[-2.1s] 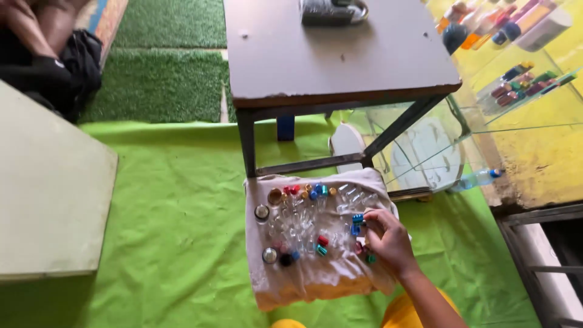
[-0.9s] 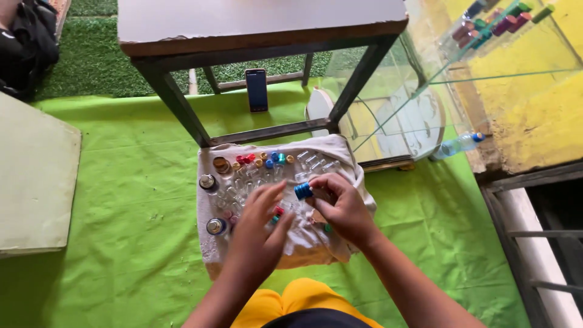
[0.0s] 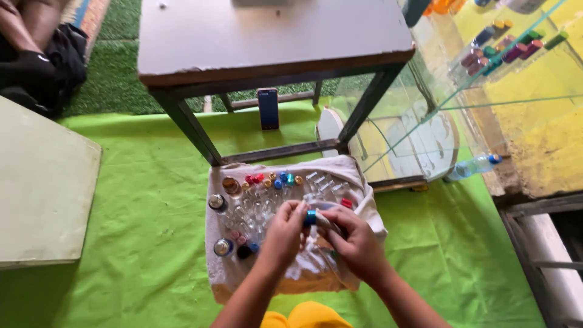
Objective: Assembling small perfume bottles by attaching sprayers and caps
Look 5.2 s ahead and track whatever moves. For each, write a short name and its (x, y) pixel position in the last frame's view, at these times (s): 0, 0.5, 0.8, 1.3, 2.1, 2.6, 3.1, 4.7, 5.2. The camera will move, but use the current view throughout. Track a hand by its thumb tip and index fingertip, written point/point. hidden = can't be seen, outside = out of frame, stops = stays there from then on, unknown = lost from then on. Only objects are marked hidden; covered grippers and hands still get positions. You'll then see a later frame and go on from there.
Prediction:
blue metallic ribbed cap: (311, 218) (300, 226) (302, 221) (308, 215) (314, 222) (311, 230) (305, 226) (397, 176) (472, 98)
left hand: (304, 205)/(309, 217) (289, 202)/(299, 225) (298, 217)/(304, 217) (313, 225)/(310, 213) (313, 216)/(313, 222) (304, 222)/(311, 224) (298, 216)/(303, 237) unknown
right hand: (321, 229)/(315, 214) (332, 222)/(326, 209) (328, 220)/(327, 213) (322, 224)/(317, 218) (320, 230)/(322, 222) (318, 233)/(315, 229) (310, 239)/(309, 229) (389, 182)/(399, 174) (463, 112)/(480, 89)

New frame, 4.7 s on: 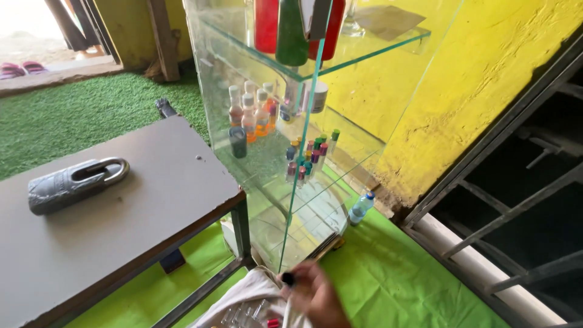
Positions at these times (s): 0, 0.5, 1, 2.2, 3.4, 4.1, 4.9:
blue metallic ribbed cap: (289, 279) (306, 191) (298, 260) outside outside outside hidden
right hand: (288, 286)/(293, 272) (308, 201)/(308, 181) (300, 266)/(300, 258) outside outside outside outside

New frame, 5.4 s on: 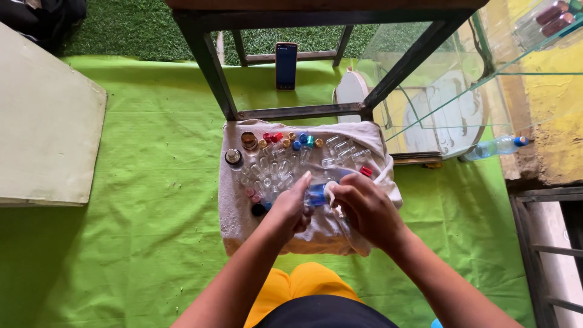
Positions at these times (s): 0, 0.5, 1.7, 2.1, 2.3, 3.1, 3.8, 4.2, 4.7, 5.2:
blue metallic ribbed cap: (321, 201) (321, 201) (321, 201) (321, 201) (321, 201) (321, 201) (321, 201) (321, 201) (321, 201) (344, 180)
blue glass perfume spray bottle: (315, 195) (341, 189) (332, 171) (334, 179) (333, 180) (341, 185) (340, 182) (339, 182) (308, 176) (306, 185)
left hand: (309, 172)/(315, 196) (332, 201)/(338, 189) (341, 184)/(325, 167) (339, 195)/(325, 164) (332, 195)/(331, 168) (334, 184)/(333, 183) (340, 189)/(335, 167) (322, 172)/(329, 172) (292, 172)/(302, 176) (290, 180)/(302, 192)
right hand: (337, 197)/(331, 188) (356, 179)/(349, 186) (344, 180)/(341, 173) (350, 175)/(345, 170) (347, 176)/(340, 172) (357, 171)/(346, 162) (362, 163)/(355, 176) (369, 184)/(360, 179) (317, 213)/(325, 193) (343, 193)/(339, 176)

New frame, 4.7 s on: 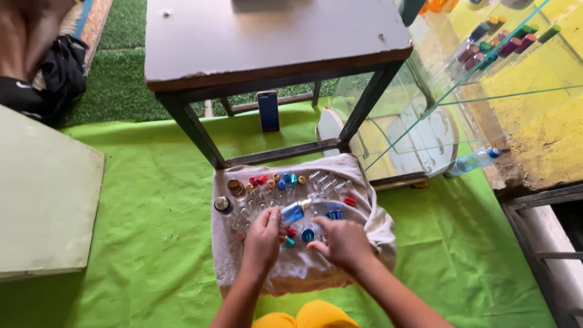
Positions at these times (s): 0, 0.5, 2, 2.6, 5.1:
blue metallic ribbed cap: (308, 235) (325, 214) (342, 219) (339, 221) (441, 169)
blue glass perfume spray bottle: (292, 213) (292, 222) (303, 222) (312, 224) (411, 175)
left hand: (277, 212)/(287, 214) (276, 219)/(290, 229) (284, 212)/(299, 222) (310, 231)/(311, 216) unknown
right hand: (309, 248)/(314, 227) (328, 226)/(322, 210) (347, 228)/(340, 214) (341, 231)/(335, 215) (404, 173)/(399, 170)

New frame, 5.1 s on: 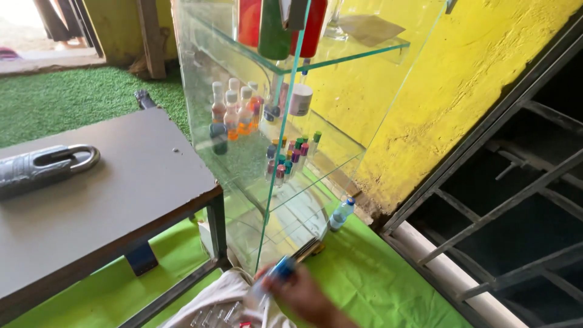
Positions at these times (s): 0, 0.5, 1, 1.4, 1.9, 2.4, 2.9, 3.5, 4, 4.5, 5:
blue metallic ribbed cap: (285, 268) (324, 143) (318, 137) (308, 144) hidden hidden hidden hidden hidden hidden hidden
blue glass perfume spray bottle: (264, 285) (319, 156) (314, 149) (304, 158) hidden hidden hidden hidden hidden hidden hidden
right hand: (262, 281)/(260, 278) (315, 159)/(330, 138) (309, 154)/(327, 135) (263, 282)/(263, 273) outside outside outside outside outside outside outside

